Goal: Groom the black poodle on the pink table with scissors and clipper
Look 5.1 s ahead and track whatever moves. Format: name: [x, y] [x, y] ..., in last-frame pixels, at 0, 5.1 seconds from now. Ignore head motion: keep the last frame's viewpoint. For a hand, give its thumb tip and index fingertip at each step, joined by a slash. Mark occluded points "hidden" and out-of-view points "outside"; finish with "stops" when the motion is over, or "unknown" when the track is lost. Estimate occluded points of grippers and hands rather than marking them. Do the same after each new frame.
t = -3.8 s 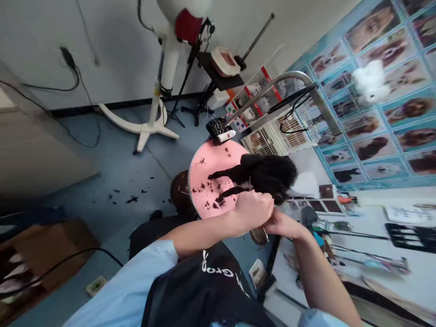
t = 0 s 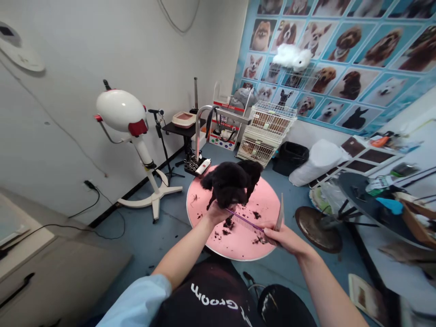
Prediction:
black poodle: [232, 183] [222, 174]
purple grooming comb: [247, 222] [258, 238]
curved steel scissors: [279, 220] [236, 224]
left hand: [224, 193]/[229, 195] [224, 184]/[230, 186]
right hand: [263, 227]/[254, 224] [252, 232]/[243, 231]

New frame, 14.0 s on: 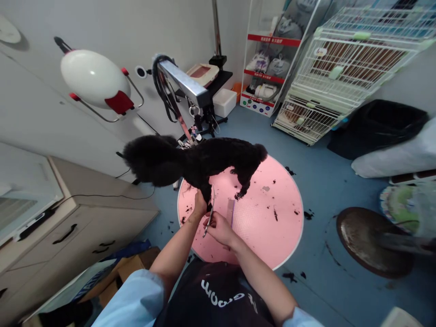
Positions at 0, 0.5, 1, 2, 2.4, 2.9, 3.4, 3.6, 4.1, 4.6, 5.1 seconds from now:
curved steel scissors: [220, 220] [215, 216] [238, 211] [231, 204] [229, 202] [227, 198] [225, 198] [227, 197] [232, 215] [230, 209] [229, 204]

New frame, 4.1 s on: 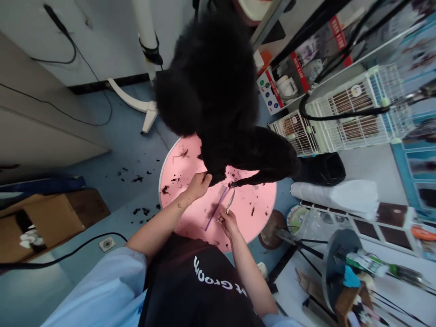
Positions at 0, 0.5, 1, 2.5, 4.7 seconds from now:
purple grooming comb: [217, 209] [217, 209] [217, 209] [217, 209] [259, 234]
curved steel scissors: [228, 205] [227, 198] [226, 192] [225, 190] hidden

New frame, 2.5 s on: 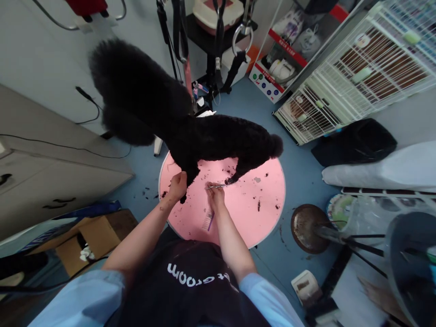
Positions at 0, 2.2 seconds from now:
purple grooming comb: [211, 218] [255, 234]
right hand: [211, 187]/[215, 185] [251, 250]/[251, 241]

